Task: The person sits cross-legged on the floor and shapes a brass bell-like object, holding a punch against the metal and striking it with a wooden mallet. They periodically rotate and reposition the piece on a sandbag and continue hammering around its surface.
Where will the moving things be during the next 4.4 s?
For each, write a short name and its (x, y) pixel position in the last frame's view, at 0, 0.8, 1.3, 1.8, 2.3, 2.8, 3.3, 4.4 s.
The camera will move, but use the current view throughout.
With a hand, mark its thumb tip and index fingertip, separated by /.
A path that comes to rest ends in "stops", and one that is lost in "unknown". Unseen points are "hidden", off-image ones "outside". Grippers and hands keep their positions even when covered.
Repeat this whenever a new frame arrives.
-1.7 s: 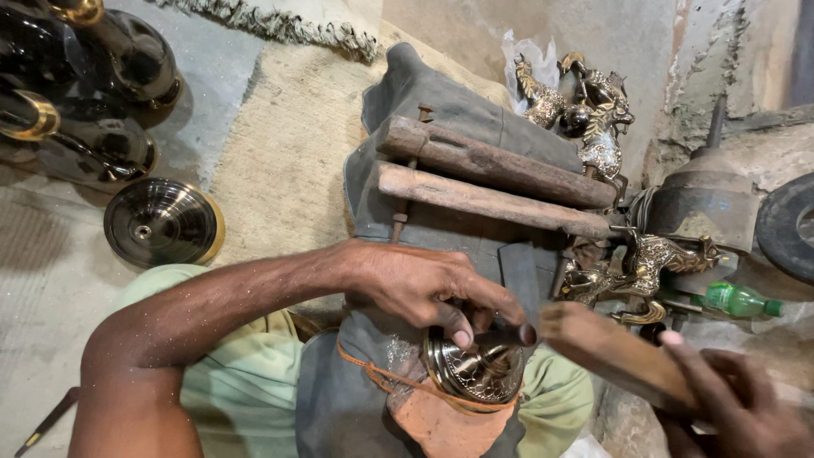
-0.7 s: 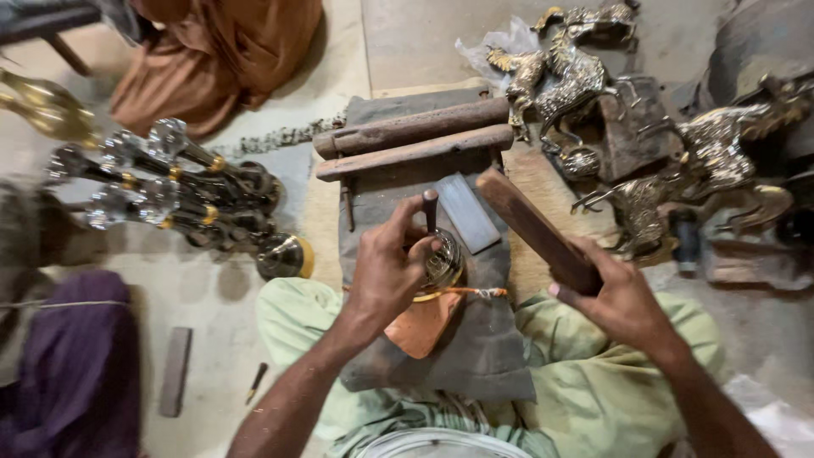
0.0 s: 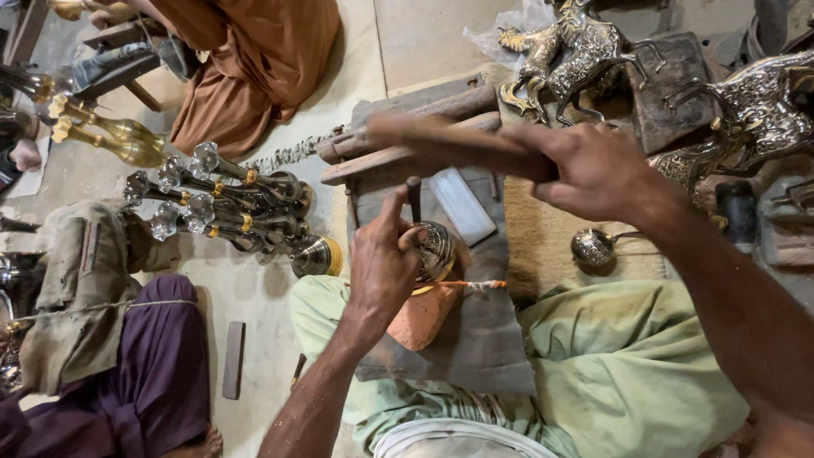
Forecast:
wooden stick mallet: (481, 149) (506, 159) (518, 158) (517, 168) (523, 181) (517, 174) (520, 186) (511, 189)
dark metal punch: (415, 204) (415, 204) (413, 207) (411, 211) (409, 215) (406, 216) (402, 221) (391, 224)
left hand: (417, 231)/(410, 186) (410, 233)/(408, 191) (402, 235)/(408, 192) (397, 237)/(406, 193) (400, 236)/(405, 196) (394, 241)/(401, 200) (376, 243)/(397, 203) (374, 245)/(389, 210)
right hand: (533, 193)/(511, 134) (557, 199)/(538, 143) (587, 207)/(562, 165) (571, 201)/(550, 155) (593, 210)/(573, 174) (570, 209)/(544, 154) (582, 215)/(554, 167) (533, 208)/(524, 177)

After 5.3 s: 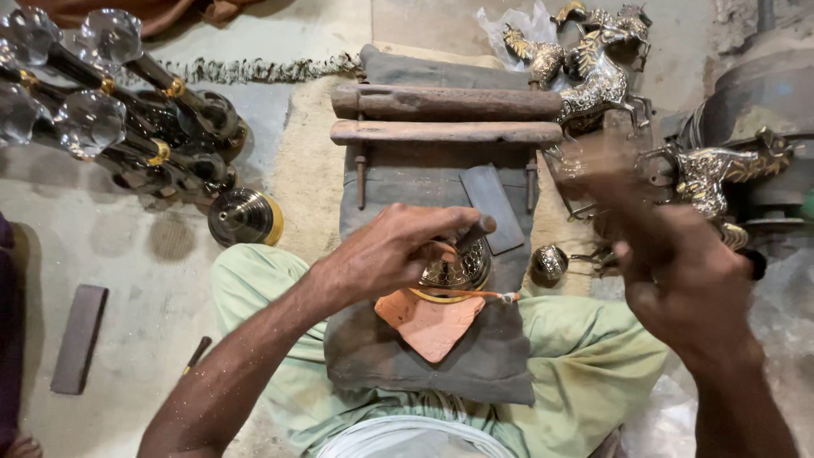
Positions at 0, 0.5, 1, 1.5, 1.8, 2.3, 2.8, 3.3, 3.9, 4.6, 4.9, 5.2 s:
wooden stick mallet: (630, 210) (596, 244) (687, 230) (613, 244) (644, 247) (710, 220) (608, 237) (722, 221) (730, 213) (745, 219) (633, 226) (730, 204)
dark metal punch: (473, 235) (469, 236) (460, 234) (455, 233) (455, 232) (449, 231) (439, 229) (440, 229) (435, 226) (427, 218) (429, 214) (427, 212)
left hand: (444, 251)/(486, 217) (439, 257)/(480, 219) (432, 254)/(467, 218) (424, 251)/(464, 214) (424, 248)/(461, 212) (409, 242)/(458, 210) (408, 239)/(447, 213) (402, 237)/(447, 214) (406, 235)/(442, 213) (400, 231)/(437, 203) (408, 231)/(440, 198) (406, 227)/(439, 198)
right hand: (630, 250)/(656, 218) (635, 263)/(657, 224) (633, 267)/(679, 226) (662, 289)/(666, 251) (648, 260)/(673, 234) (630, 247)/(673, 213) (655, 253)/(640, 217) (650, 242)/(672, 215) (683, 234)/(677, 191) (692, 228)/(686, 187) (692, 223)/(687, 184) (695, 220)/(690, 180)

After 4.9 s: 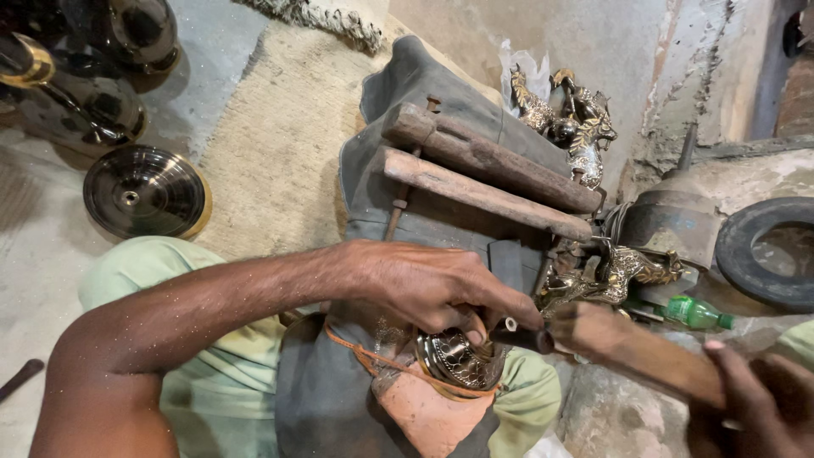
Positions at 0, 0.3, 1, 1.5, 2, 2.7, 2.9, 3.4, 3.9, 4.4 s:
wooden stick mallet: (649, 359) (748, 380) (698, 360) (663, 345) (556, 348) (543, 389) (545, 393) (576, 395) (556, 376) (597, 342)
dark metal punch: (523, 337) (518, 332) (516, 320) (516, 274) (527, 316) (544, 374) (560, 394) (586, 426) (537, 348) (523, 336)
engraved bell-shaped brass piece: (460, 358) (460, 358) (460, 358) (460, 358) (460, 358) (487, 344) (490, 352) (492, 368) (466, 321) (466, 329)
left hand: (484, 344)/(544, 326) (481, 337)/(539, 322) (476, 323)/(540, 315) (497, 306)/(553, 279) outside (543, 402)/(516, 381) (576, 422)/(539, 403) (614, 440)/(584, 436) (566, 385)/(530, 348) (529, 389)/(518, 326)
right hand: (702, 376)/(718, 349) (706, 375)/(721, 347) (714, 373)/(732, 348) (695, 398)/(729, 353) (525, 389)/(537, 353) (507, 419)/(515, 385) (503, 423)/(518, 392) (526, 422)/(548, 391) (515, 402)/(526, 373) (531, 382)/(544, 362)

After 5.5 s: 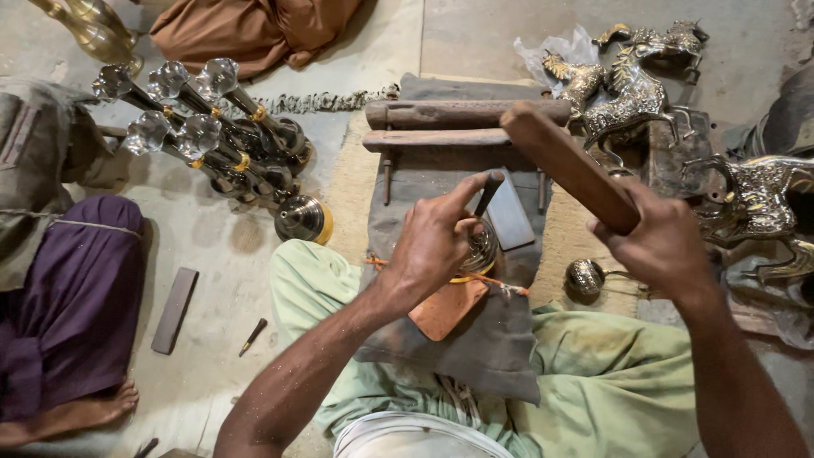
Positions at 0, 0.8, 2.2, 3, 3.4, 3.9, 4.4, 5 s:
wooden stick mallet: (579, 176) (547, 154) (572, 131) (547, 162) (542, 182) (572, 182) (592, 209) (543, 220)
dark metal punch: (487, 195) (487, 195) (481, 199) (478, 202) (476, 203) (473, 205) (425, 143) (443, 172)
left hand: (474, 223)/(494, 171) (463, 221)/(489, 174) (467, 224)/(482, 181) (452, 225)/(485, 186) (454, 225)/(484, 182) (448, 229)/(478, 191) (429, 180)/(431, 151) (466, 210)/(446, 204)
right hand: (589, 227)/(608, 186) (583, 201)/(583, 162) (573, 209)/(576, 168) (576, 210)/(583, 183) (596, 227)/(588, 181) (592, 230)/(607, 194) (571, 272)/(594, 251) (501, 288)/(508, 275)

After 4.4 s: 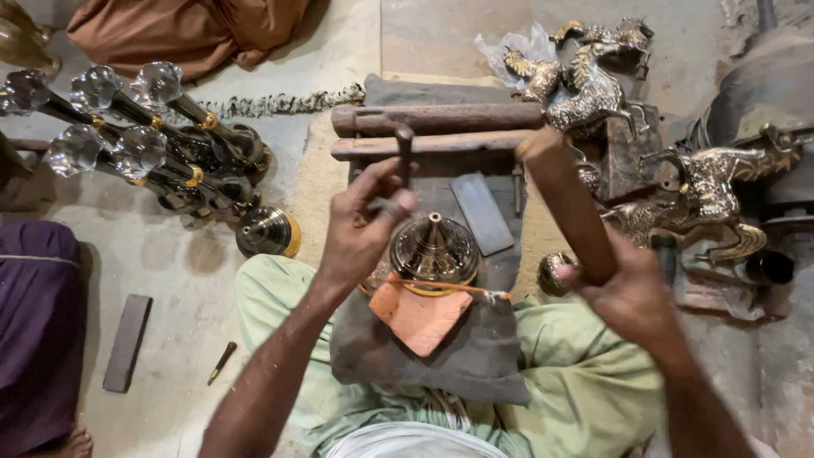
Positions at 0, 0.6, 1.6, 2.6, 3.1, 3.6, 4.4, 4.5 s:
wooden stick mallet: (571, 214) (525, 227) (551, 239) (571, 235) (596, 219) (569, 245) (564, 253) (591, 241)
dark metal punch: (404, 158) (423, 184) (479, 240) (498, 239) (494, 240) (490, 242) (483, 244) (482, 245)
engraved bell-shaped brass piece: (434, 252) (449, 253) (453, 263) stops
left hand: (411, 197)/(411, 165) (448, 222)/(428, 218) (476, 271)/(488, 239) (475, 265)/(494, 230) (473, 268)/(493, 231) (471, 269)/(494, 232) (454, 270)/(484, 236) (456, 269)/(484, 235)
right hand: (555, 277)/(575, 254) (488, 298)/(494, 284) (534, 305)/(551, 272) (598, 281)/(607, 230) (603, 282)/(613, 238) (599, 290)/(605, 244) (593, 291)/(600, 243) (592, 291)/(601, 242)

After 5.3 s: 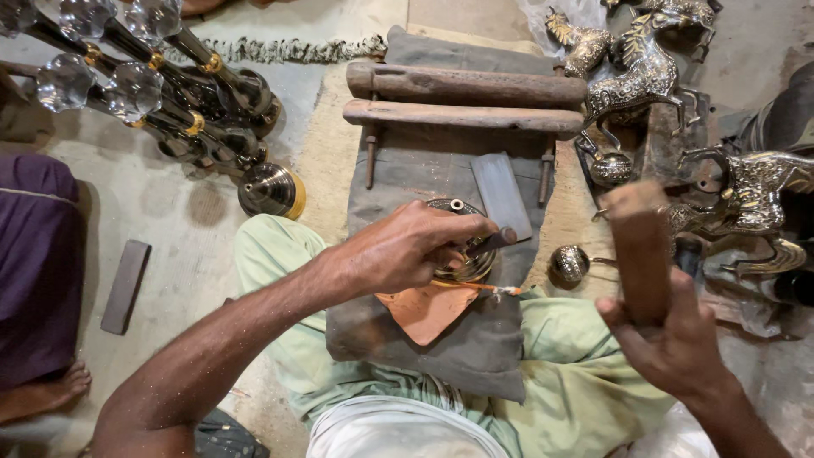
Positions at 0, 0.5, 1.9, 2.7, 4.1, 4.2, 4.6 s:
wooden stick mallet: (642, 261) (588, 271) (599, 281) (589, 292) (576, 278) (630, 274) (606, 271)
dark metal punch: (491, 243) (482, 244) (463, 242) (450, 240) (435, 232) stops
left hand: (457, 262)/(500, 231) (448, 261)/(483, 234) (436, 272)/(454, 239) (421, 260)/(452, 235) (403, 245)/(444, 222) stops
right hand: (606, 310)/(639, 263) (601, 314)/(638, 268) (608, 322)/(645, 274) (601, 334)/(636, 291) (601, 318)/(632, 256) (597, 317)/(625, 257) (596, 313)/(626, 250)

